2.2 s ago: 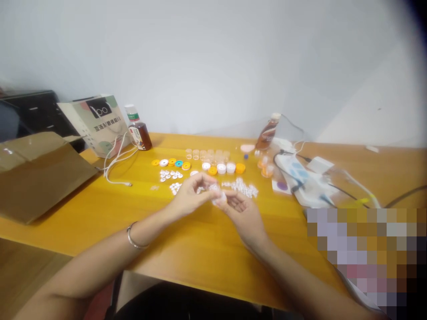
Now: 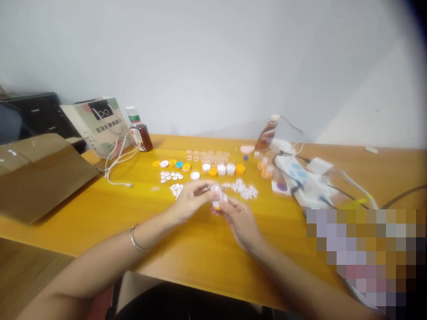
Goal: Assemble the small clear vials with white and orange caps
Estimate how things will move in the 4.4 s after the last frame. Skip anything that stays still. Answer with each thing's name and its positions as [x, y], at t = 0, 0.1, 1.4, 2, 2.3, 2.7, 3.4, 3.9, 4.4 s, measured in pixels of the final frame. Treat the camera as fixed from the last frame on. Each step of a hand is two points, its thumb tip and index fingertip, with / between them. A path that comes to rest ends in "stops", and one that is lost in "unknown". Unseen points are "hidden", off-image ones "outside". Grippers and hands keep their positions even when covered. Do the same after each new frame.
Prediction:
clear vial with white and orange cap: [218, 197] [218, 195] [217, 191] [253, 176] [270, 173] [272, 173] [270, 176] stops
left hand: [218, 192]/[221, 191] [218, 192]/[221, 190] [220, 198]/[220, 190] [220, 198]/[219, 183] [214, 191]/[215, 185] [192, 167]/[193, 163] [158, 165]/[155, 159] [163, 172]/[165, 173] [205, 207]/[208, 210]
right hand: [218, 201]/[214, 204] [219, 199]/[214, 201] [221, 196]/[215, 198] [249, 176]/[252, 173] [266, 177]/[268, 175] [269, 175]/[274, 172] [223, 200]/[226, 204] [224, 200]/[227, 205] [220, 213]/[222, 215]

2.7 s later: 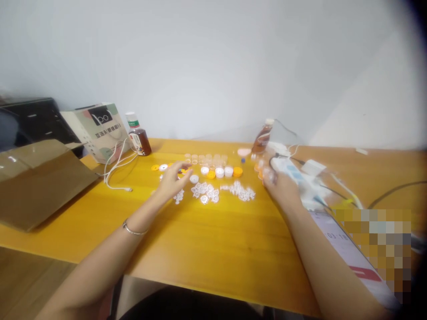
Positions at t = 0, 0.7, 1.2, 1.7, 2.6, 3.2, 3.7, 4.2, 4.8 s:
orange round cap with center hole: [155, 168] [155, 168] [155, 168] [155, 168] [155, 167] [155, 167] [207, 204] [208, 214] [208, 214]
left hand: [192, 171]/[192, 167] [157, 169]/[155, 163] [162, 175]/[164, 177] [204, 209]/[208, 213] [153, 175]/[157, 176] [157, 167]/[155, 164] [207, 211]/[215, 191] [208, 224]/[217, 202] [151, 186]/[151, 188]
right hand: [266, 177]/[270, 175] [222, 202]/[225, 207] [223, 202]/[226, 207] [219, 215]/[222, 218] stops

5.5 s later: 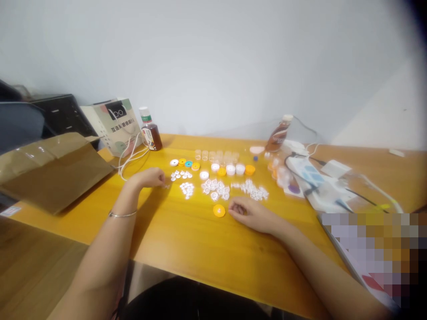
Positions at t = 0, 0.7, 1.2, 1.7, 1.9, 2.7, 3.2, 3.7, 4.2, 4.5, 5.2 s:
left hand: [166, 186]/[163, 186] [214, 207]/[215, 206] [220, 204]/[220, 203] [221, 207]/[225, 206] [222, 207]/[224, 208] [220, 211]/[221, 213] [219, 211]/[220, 213] [214, 211]/[221, 212] [214, 212]/[221, 214] [214, 212]/[221, 214] [214, 214]/[219, 216]
right hand: [233, 211]/[232, 215] [225, 204]/[225, 208] [221, 204]/[223, 207] [223, 207]/[225, 208] [223, 207]/[225, 209] [222, 215]/[220, 209] stops

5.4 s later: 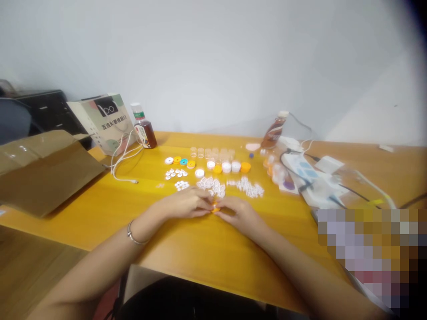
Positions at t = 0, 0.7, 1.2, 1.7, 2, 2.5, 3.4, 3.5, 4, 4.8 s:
tiny white plastic gear: hidden hidden hidden [190, 187] [213, 203] [214, 208] stops
tiny white plastic gear: hidden hidden hidden hidden hidden hidden hidden hidden [185, 195] [203, 204]
left hand: [210, 213]/[213, 215] [178, 179]/[180, 180] [179, 192]/[183, 192] [190, 189]/[192, 190] [211, 204]/[212, 206] [213, 205]/[212, 208] [183, 188]/[183, 188] [181, 195]/[181, 192] [184, 198]/[181, 196] [198, 204]/[201, 208]

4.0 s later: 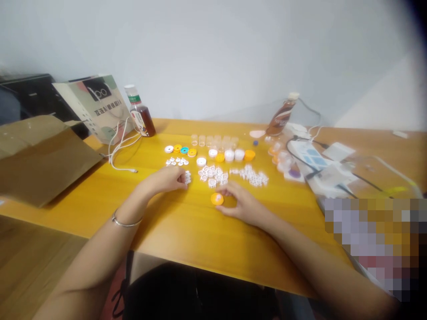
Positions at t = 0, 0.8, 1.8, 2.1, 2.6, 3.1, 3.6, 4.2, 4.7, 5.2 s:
orange round cap with center hole: [217, 199] [217, 198] [220, 198] [220, 199] [220, 195] [223, 190] [223, 188] [224, 187] [225, 188] [223, 184]
tiny white plastic gear: [186, 184] [205, 193] [217, 197] [218, 197] [217, 193] hidden hidden hidden hidden hidden
left hand: [186, 187]/[182, 185] [200, 193]/[203, 196] [214, 201]/[217, 206] [214, 201]/[218, 205] [217, 197]/[216, 193] [220, 193]/[221, 193] [218, 189]/[218, 189] [219, 195]/[220, 192] [218, 184]/[220, 183] [218, 184]/[217, 180]
right hand: [220, 206]/[217, 195] [221, 204]/[217, 197] [222, 204]/[217, 198] [222, 205]/[217, 198] [221, 203]/[220, 194] [223, 186]/[226, 187] [223, 186]/[229, 187] [227, 185]/[231, 183] [226, 184]/[229, 183] [222, 194]/[223, 180]

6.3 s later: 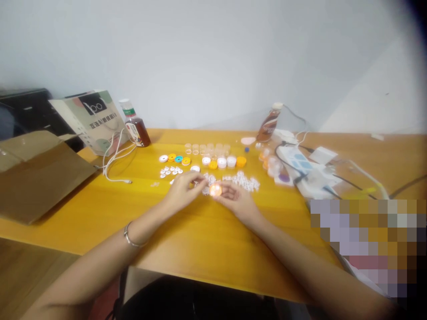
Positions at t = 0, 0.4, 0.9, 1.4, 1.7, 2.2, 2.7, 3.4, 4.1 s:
white round cap: [195, 169] [195, 169] [196, 169] [206, 186] [209, 188] [212, 189] [212, 191] [211, 193] [210, 195]
left hand: [207, 181]/[207, 183] [205, 161]/[208, 163] [196, 171]/[199, 169] [202, 190]/[212, 178] [206, 194]/[213, 182] [210, 196]/[215, 184] [211, 199]/[215, 185] [207, 200]/[215, 187] [207, 199]/[216, 190]
right hand: [215, 197]/[216, 186] [216, 196]/[216, 185] [216, 196]/[216, 185] [215, 200]/[213, 187] [216, 198]/[214, 187] [215, 199]/[212, 189] [213, 200]/[217, 190] [213, 202]/[214, 194] [214, 201]/[214, 194]

